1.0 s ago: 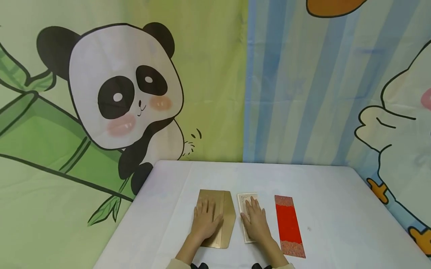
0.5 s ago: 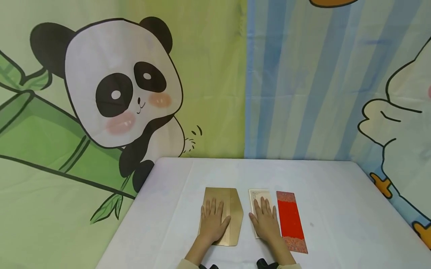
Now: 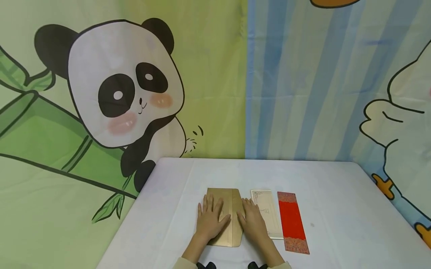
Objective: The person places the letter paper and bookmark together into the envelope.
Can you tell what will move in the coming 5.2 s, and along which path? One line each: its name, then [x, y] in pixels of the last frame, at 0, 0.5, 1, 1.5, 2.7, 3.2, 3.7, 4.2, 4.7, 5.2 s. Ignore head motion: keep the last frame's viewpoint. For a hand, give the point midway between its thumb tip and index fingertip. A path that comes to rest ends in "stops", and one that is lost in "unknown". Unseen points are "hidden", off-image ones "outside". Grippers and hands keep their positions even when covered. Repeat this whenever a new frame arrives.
right hand: [240, 207] [235, 209] [233, 210] [232, 210] [232, 211] [234, 215] [244, 206] [266, 210] stops

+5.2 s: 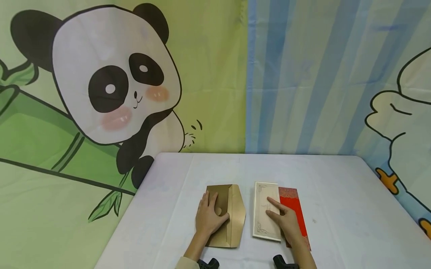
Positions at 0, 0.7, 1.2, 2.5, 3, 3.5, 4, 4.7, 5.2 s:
cream folded letter paper: [267, 211] [241, 214] [237, 214] [234, 215] [232, 216] stops
right hand: [265, 205] [243, 208] [236, 211] [234, 213] [231, 215] [230, 217] [228, 217] stops

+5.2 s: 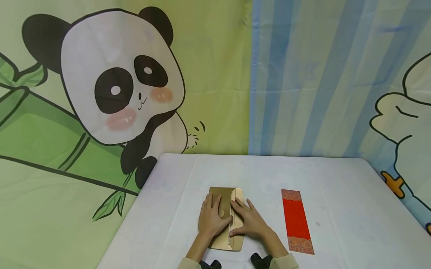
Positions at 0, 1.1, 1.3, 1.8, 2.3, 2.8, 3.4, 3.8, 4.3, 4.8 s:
red bookmark: [296, 220] [296, 220] [296, 220] [295, 220] [294, 219] [298, 219] [252, 216] [242, 218] [240, 220] [237, 219]
right hand: [228, 218] [228, 218] [236, 211] [292, 213] [292, 212] [296, 210] [255, 208] [244, 210] [242, 213] [237, 212]

